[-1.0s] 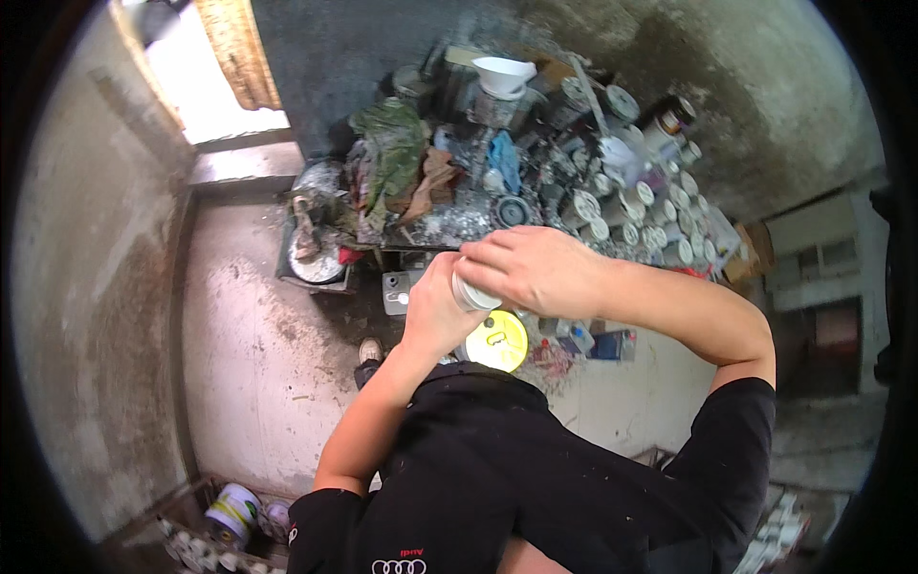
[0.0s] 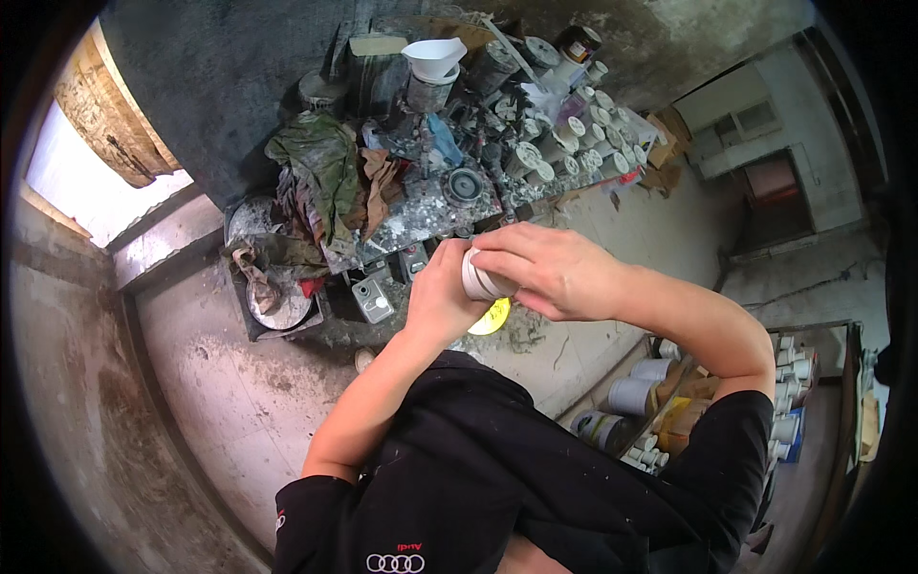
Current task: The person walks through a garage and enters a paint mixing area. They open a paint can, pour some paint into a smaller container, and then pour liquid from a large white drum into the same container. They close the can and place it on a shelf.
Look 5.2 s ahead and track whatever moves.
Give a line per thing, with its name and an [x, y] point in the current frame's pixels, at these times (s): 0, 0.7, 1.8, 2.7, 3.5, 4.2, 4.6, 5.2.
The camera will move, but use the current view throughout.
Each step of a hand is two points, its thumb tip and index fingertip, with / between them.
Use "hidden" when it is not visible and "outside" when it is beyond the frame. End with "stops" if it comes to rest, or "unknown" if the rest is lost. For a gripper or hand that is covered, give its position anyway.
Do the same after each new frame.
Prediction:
small white paint container: [478, 277] [496, 257] [525, 248] [529, 258] [540, 246] [485, 274] [391, 307] [334, 366]
round white lid: [491, 274] [534, 248] [549, 238] [552, 238] [577, 242] [504, 230] [429, 196] hidden
left hand: [497, 292]/[475, 249] [517, 278]/[485, 234] [516, 275]/[501, 223] [520, 283]/[508, 231] [539, 278]/[522, 219] [488, 291]/[464, 252] [415, 309]/[369, 295] [349, 363]/[318, 358]
right hand: [509, 302]/[491, 259] [542, 275]/[519, 225] [546, 223]/[532, 222] [538, 212]/[537, 242] [586, 249]/[559, 219] [513, 213]/[501, 221] [469, 217]/[452, 226] [368, 316]/[384, 283]

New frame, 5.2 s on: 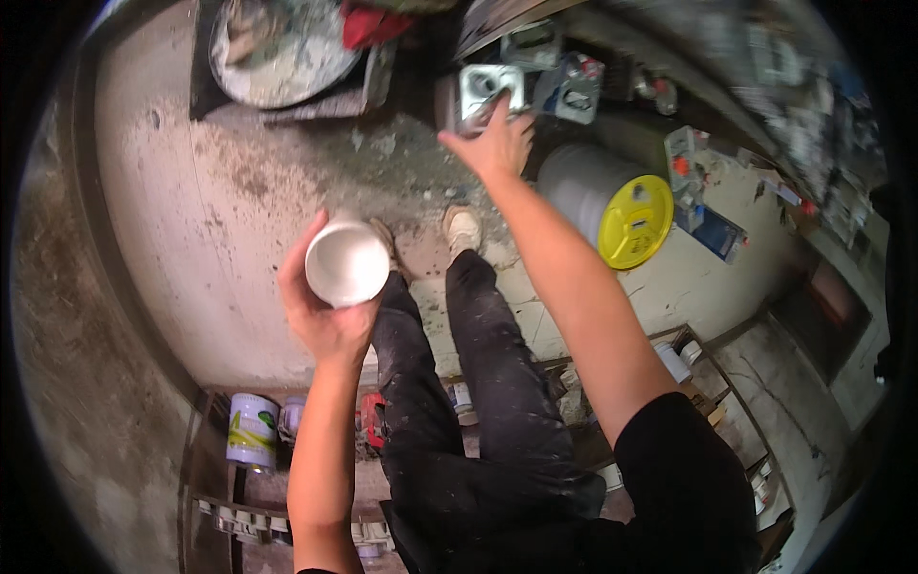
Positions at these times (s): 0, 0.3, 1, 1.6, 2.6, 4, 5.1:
small white paint container: [347, 263] [370, 224] [479, 245] [519, 253] [527, 249] [446, 201] hidden
rectangular silver can with spout: [482, 99] [483, 119] [530, 325] [552, 357] [546, 366] [481, 117] hidden
left hand: [389, 261]/[311, 226] [396, 233]/[343, 195] [473, 255]/[463, 218] [506, 265]/[503, 226] [515, 262]/[510, 223] [448, 219]/[408, 166] unknown
right hand: [456, 132]/[520, 92] [491, 141]/[520, 87] [582, 327]/[546, 257] [603, 346]/[571, 263] [606, 350]/[577, 263] [491, 141]/[545, 94] [641, 402]/[612, 413]

